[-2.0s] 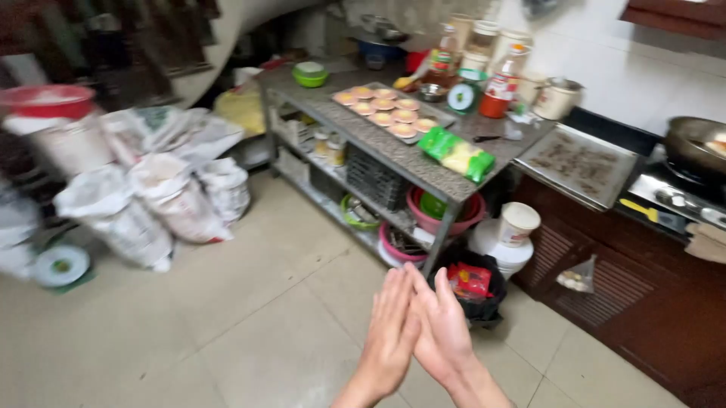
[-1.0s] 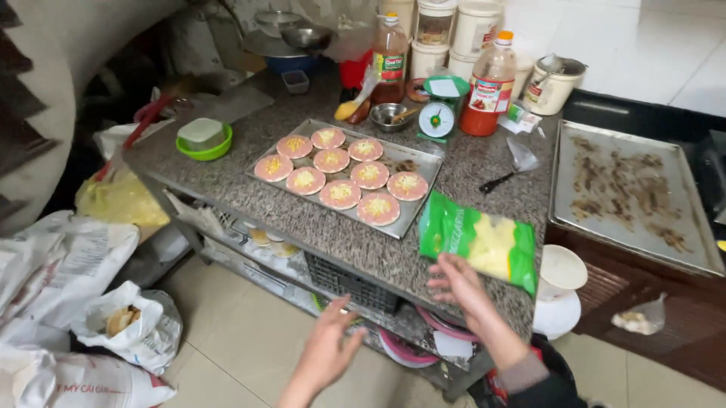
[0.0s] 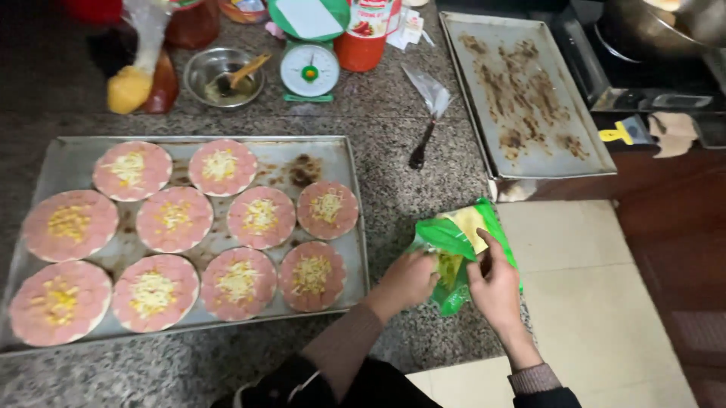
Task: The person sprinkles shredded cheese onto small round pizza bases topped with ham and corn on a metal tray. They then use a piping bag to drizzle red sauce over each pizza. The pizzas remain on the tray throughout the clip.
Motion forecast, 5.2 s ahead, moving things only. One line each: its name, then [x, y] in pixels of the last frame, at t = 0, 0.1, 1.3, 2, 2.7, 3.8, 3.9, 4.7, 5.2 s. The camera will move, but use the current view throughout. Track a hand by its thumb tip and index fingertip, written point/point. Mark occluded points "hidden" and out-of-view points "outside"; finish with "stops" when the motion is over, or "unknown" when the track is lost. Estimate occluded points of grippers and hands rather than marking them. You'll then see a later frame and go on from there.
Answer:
pinch of shredded cheese: hidden hidden hidden [428, 262] [364, 266] [180, 213] [175, 210] [191, 205] [186, 210]
left hand: [446, 271]/[438, 267] [448, 267]/[438, 264] [430, 266]/[431, 274] [430, 265]/[427, 263] [358, 270]/[358, 260] [178, 207]/[187, 197] [176, 209]/[188, 199] [170, 195]/[184, 189] [156, 212]/[166, 217]
right hand: [475, 266]/[478, 232] [480, 262]/[485, 227] [471, 264]/[465, 235] [466, 261]/[452, 253] [400, 240]/[397, 226] [185, 208]/[191, 205] [173, 205]/[183, 204] [195, 204]/[203, 204] [187, 218]/[193, 214]

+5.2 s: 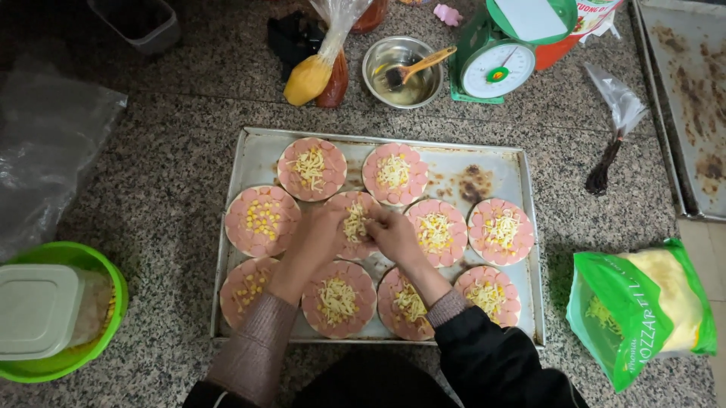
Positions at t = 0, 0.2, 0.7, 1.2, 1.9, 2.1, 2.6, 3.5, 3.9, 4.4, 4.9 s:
pinch of shredded cheese: [361, 222] [358, 226] [359, 224] [358, 227] [375, 230] [378, 229] [362, 222] [368, 222] [316, 223] [253, 225] [246, 225]
left hand: [341, 224]/[347, 229] [359, 234]/[369, 211] [342, 219]/[345, 217] [356, 233]/[365, 216] [363, 221]/[368, 218] [352, 210]/[366, 206] [354, 221]/[358, 223] [339, 218]/[346, 214] [301, 221]/[303, 206] [264, 218]/[274, 209] [256, 214]/[264, 212]
right hand: [359, 229]/[358, 223] [348, 224]/[349, 223] [364, 228]/[359, 220] [362, 221]/[358, 219] [381, 223]/[376, 222] [380, 220]/[375, 219] [361, 216]/[361, 216] [378, 211]/[372, 211] [302, 208]/[302, 212] [278, 211]/[277, 208] [282, 212]/[277, 207]

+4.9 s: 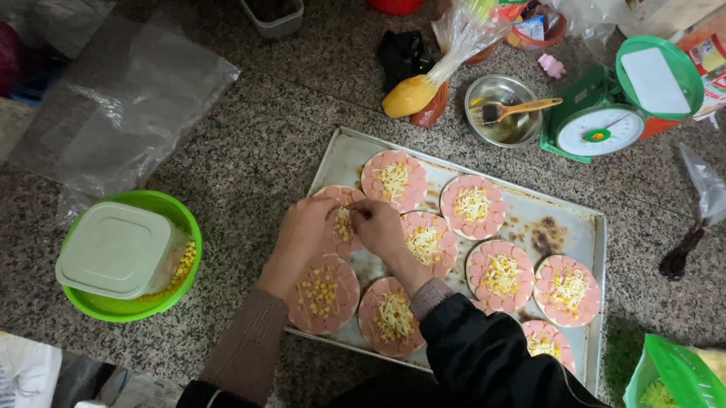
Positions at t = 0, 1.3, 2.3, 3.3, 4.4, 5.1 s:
green bag of shredded mozzarella: [678, 379] [678, 379] [678, 379] [678, 379] [703, 407] [698, 395]
left hand: [334, 210]/[341, 210] [330, 217]/[339, 205] [340, 216]/[342, 206] [349, 242]/[369, 212] [603, 395]/[613, 378] [633, 383]/[625, 384]
right hand: [353, 215]/[348, 208] [363, 205]/[349, 199] [375, 196]/[358, 201] [388, 188]/[350, 201] outside/[724, 402] outside

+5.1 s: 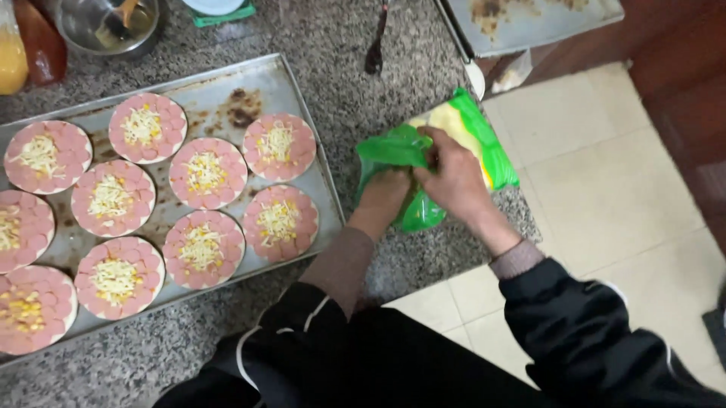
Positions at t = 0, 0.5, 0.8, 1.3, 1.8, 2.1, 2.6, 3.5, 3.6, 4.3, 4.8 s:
pinch of shredded cheese: hidden [405, 183] [400, 185] [222, 216] [9, 234] [25, 229] [16, 225] [10, 228] [11, 228] [8, 228] outside
left hand: [403, 183]/[404, 187] [409, 183]/[411, 179] [393, 188]/[394, 180] [216, 214]/[217, 205] [4, 229]/[10, 221] outside/[6, 210] outside outside outside outside outside
right hand: [418, 172]/[420, 131] [418, 171]/[414, 138] [409, 173]/[407, 140] [201, 183]/[211, 205] [9, 231]/[33, 223] [34, 217]/[53, 204] [41, 207]/[50, 202] [26, 207]/[39, 203] [29, 203]/[44, 199] [38, 211]/[50, 204] [43, 267]/[62, 254]

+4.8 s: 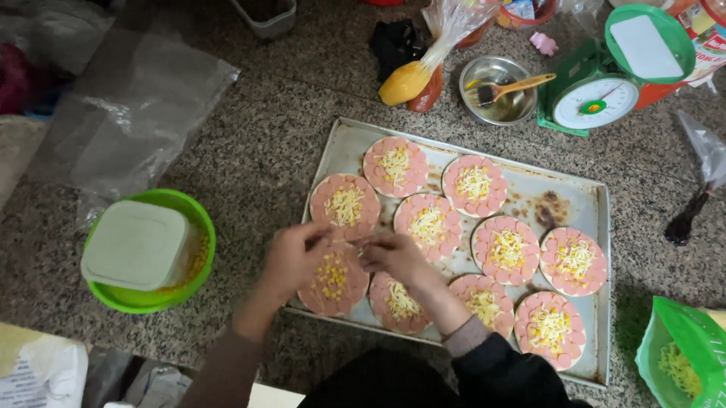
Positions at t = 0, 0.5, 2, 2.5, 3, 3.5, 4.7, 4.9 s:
green bag of shredded mozzarella: [686, 354] [686, 354] [686, 354] [686, 354] [686, 354] [686, 354] [707, 354] [710, 356]
left hand: [328, 241]/[334, 228] [322, 271]/[335, 259] [349, 254]/[347, 253] [382, 232]/[382, 239] [331, 273]/[326, 274] [344, 275]/[337, 260] [665, 366]/[659, 368] [650, 357]/[644, 363]
right hand: [364, 251]/[363, 241] [351, 272]/[341, 264] [365, 262]/[361, 261] [427, 263]/[425, 259] [399, 267]/[396, 263] [576, 308]/[575, 308] outside outside

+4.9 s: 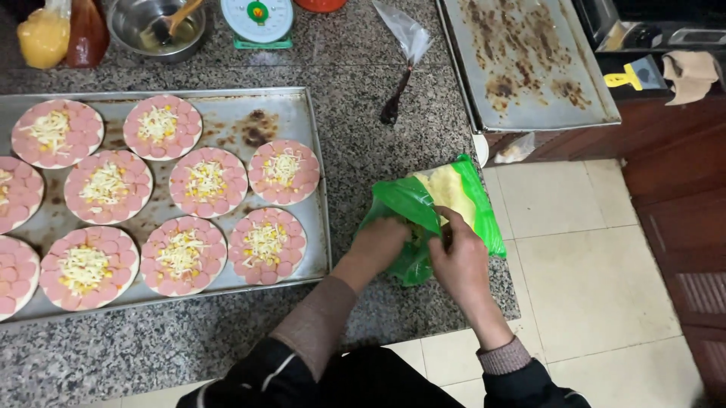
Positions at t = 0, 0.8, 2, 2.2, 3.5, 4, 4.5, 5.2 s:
pinch of shredded cheese: hidden hidden [34, 270] outside outside outside outside [19, 275]
left hand: [398, 237]/[397, 245] [395, 226]/[390, 240] [58, 264]/[64, 247] outside outside outside outside outside/[12, 265]
right hand: [437, 242]/[436, 211] [430, 240]/[429, 211] [15, 250]/[47, 253] outside/[37, 260] [10, 259]/[12, 251] [16, 251]/[22, 245] [16, 265]/[27, 258] [25, 266]/[32, 256]

